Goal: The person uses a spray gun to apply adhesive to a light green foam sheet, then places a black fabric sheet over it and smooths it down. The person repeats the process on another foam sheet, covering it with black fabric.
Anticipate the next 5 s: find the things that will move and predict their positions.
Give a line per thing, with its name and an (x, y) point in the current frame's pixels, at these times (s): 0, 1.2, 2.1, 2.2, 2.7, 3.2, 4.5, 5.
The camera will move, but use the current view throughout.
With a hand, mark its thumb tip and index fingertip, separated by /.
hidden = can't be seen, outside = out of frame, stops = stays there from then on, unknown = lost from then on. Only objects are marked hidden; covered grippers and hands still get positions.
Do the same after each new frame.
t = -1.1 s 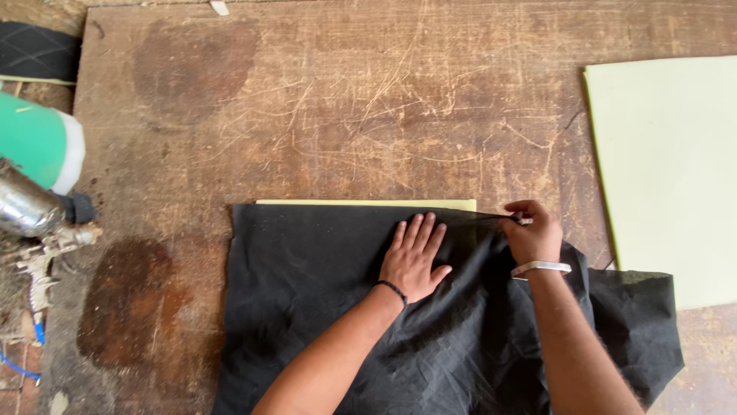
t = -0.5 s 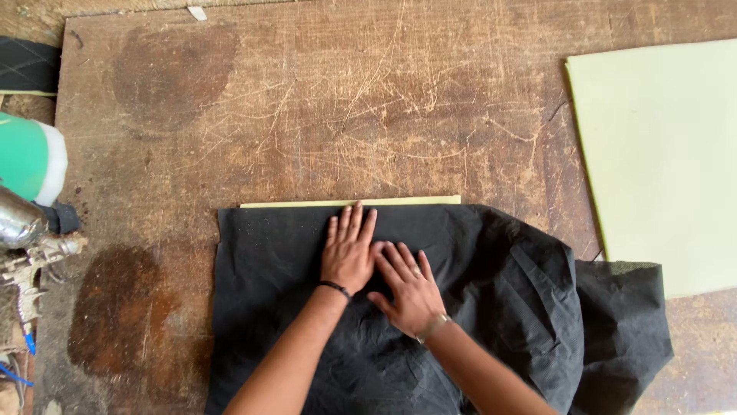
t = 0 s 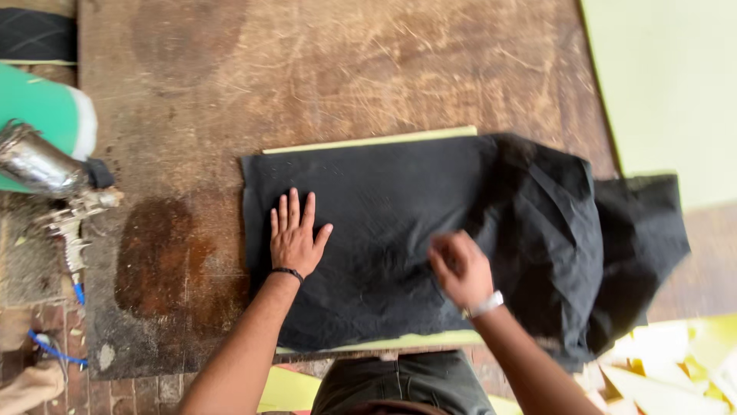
black fabric sheet: (443, 236) (462, 244) (458, 248) (459, 246) (427, 255) (421, 259) (431, 242) (440, 234)
left hand: (331, 224)/(312, 192) (487, 271)/(498, 237) (277, 304)/(243, 303) (272, 314)/(249, 320) (255, 324)/(250, 322) (258, 330)/(243, 319) (294, 205)/(280, 173) (293, 203)/(279, 172)
right hand: (436, 256)/(440, 248) (532, 350)/(558, 334) (399, 269)/(400, 228) (384, 271)/(383, 234) (373, 272)/(374, 235) (297, 358)/(285, 321) (369, 210)/(386, 171) (417, 239)/(450, 206)

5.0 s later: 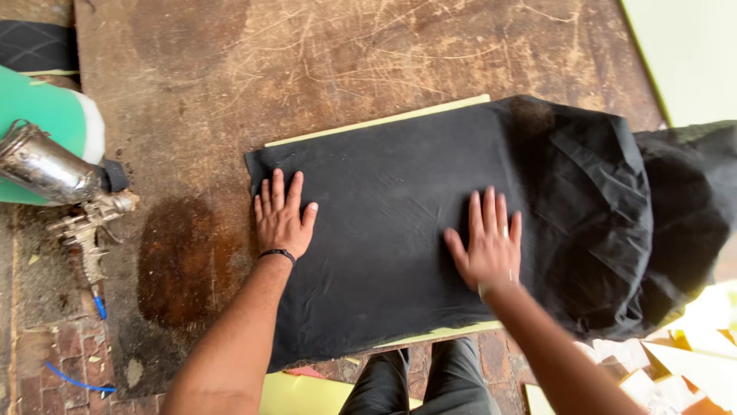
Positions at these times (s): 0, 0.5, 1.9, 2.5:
left hand: (313, 205)/(297, 174) (462, 321)/(454, 275) (329, 214)/(309, 178) (341, 239)/(313, 205)
right hand: (447, 232)/(478, 195) (467, 295)/(496, 257) (446, 152)/(471, 113) (451, 151)/(479, 119)

